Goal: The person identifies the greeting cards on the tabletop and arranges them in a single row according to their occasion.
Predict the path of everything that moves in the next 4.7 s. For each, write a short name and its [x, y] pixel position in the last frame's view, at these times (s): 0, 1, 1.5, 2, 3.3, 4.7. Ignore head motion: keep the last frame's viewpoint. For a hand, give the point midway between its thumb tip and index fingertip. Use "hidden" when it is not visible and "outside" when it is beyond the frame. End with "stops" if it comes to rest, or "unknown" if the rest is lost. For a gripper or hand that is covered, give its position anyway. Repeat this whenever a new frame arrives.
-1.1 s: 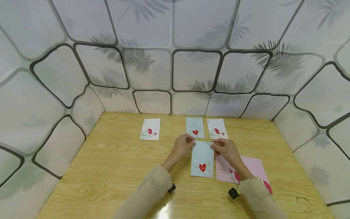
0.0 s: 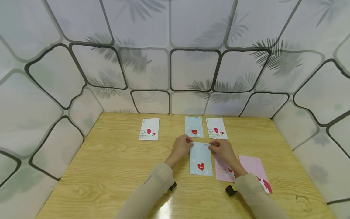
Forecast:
left hand: [192, 143] [192, 144] [192, 144] [191, 143] [183, 112] [186, 120]
right hand: [209, 146] [208, 147] [208, 147] [210, 144] [210, 116] [200, 123]

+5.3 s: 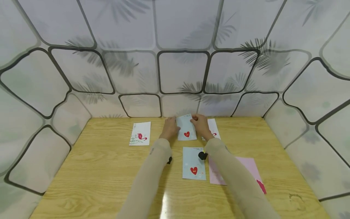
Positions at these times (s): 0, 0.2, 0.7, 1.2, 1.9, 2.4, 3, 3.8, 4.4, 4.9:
light blue card with red heart: [186, 128] [186, 128] [183, 126] [180, 129] [178, 138] [173, 142] [168, 149] [167, 155] stops
left hand: [178, 123] [177, 122] [174, 113] [171, 114] [168, 120] [164, 123] [160, 131] [160, 138] [159, 140] [160, 141]
right hand: [190, 118] [190, 118] [189, 115] [188, 116] [187, 122] [184, 127] [179, 133] [176, 140] [176, 142] [176, 144]

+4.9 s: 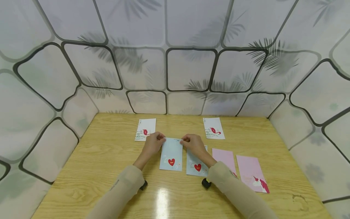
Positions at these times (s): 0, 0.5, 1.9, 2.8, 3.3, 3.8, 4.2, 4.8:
left hand: [165, 138] [165, 141] [165, 142] [163, 139] [154, 134] [143, 128] [140, 122] [137, 117]
right hand: [181, 142] [181, 143] [181, 143] [184, 140] [181, 135] [175, 130] [171, 125] [165, 119]

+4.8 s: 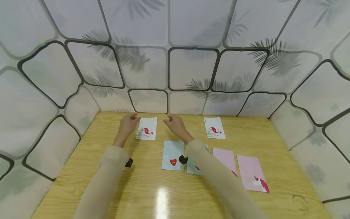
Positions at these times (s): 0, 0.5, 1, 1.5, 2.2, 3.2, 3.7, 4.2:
white card with flamingo: [147, 128] [147, 128] [147, 128] [147, 128] [147, 131] [148, 132] [146, 139] [145, 145]
left hand: [139, 115] [139, 117] [141, 122] [141, 123] [141, 118] [141, 114] [138, 121] [138, 127]
right hand: [166, 118] [164, 120] [159, 123] [157, 123] [156, 119] [160, 116] [158, 124] [157, 128]

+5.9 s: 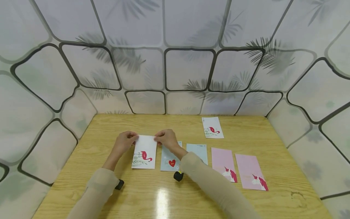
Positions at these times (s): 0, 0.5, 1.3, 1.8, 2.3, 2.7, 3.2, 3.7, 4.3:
left hand: [138, 136] [138, 137] [139, 140] [138, 140] [138, 141] [138, 137] [146, 128] [160, 120] [176, 118]
right hand: [154, 138] [154, 139] [155, 140] [155, 140] [155, 140] [159, 132] [174, 122] [193, 118] [214, 114]

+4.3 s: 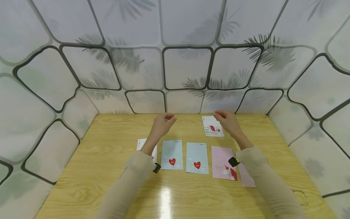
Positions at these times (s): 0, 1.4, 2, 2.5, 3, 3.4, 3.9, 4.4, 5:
white card with flamingo: [213, 127] [213, 127] [213, 127] [212, 125] [211, 125] [211, 123] [208, 119] [203, 121] [194, 123]
left hand: [175, 117] [197, 122] [204, 127] [205, 130] [205, 130] [204, 130] [201, 121] [194, 114] [187, 111]
right hand: [214, 113] [221, 122] [219, 119] [219, 119] [217, 119] [216, 116] [216, 114] [212, 114] [205, 112]

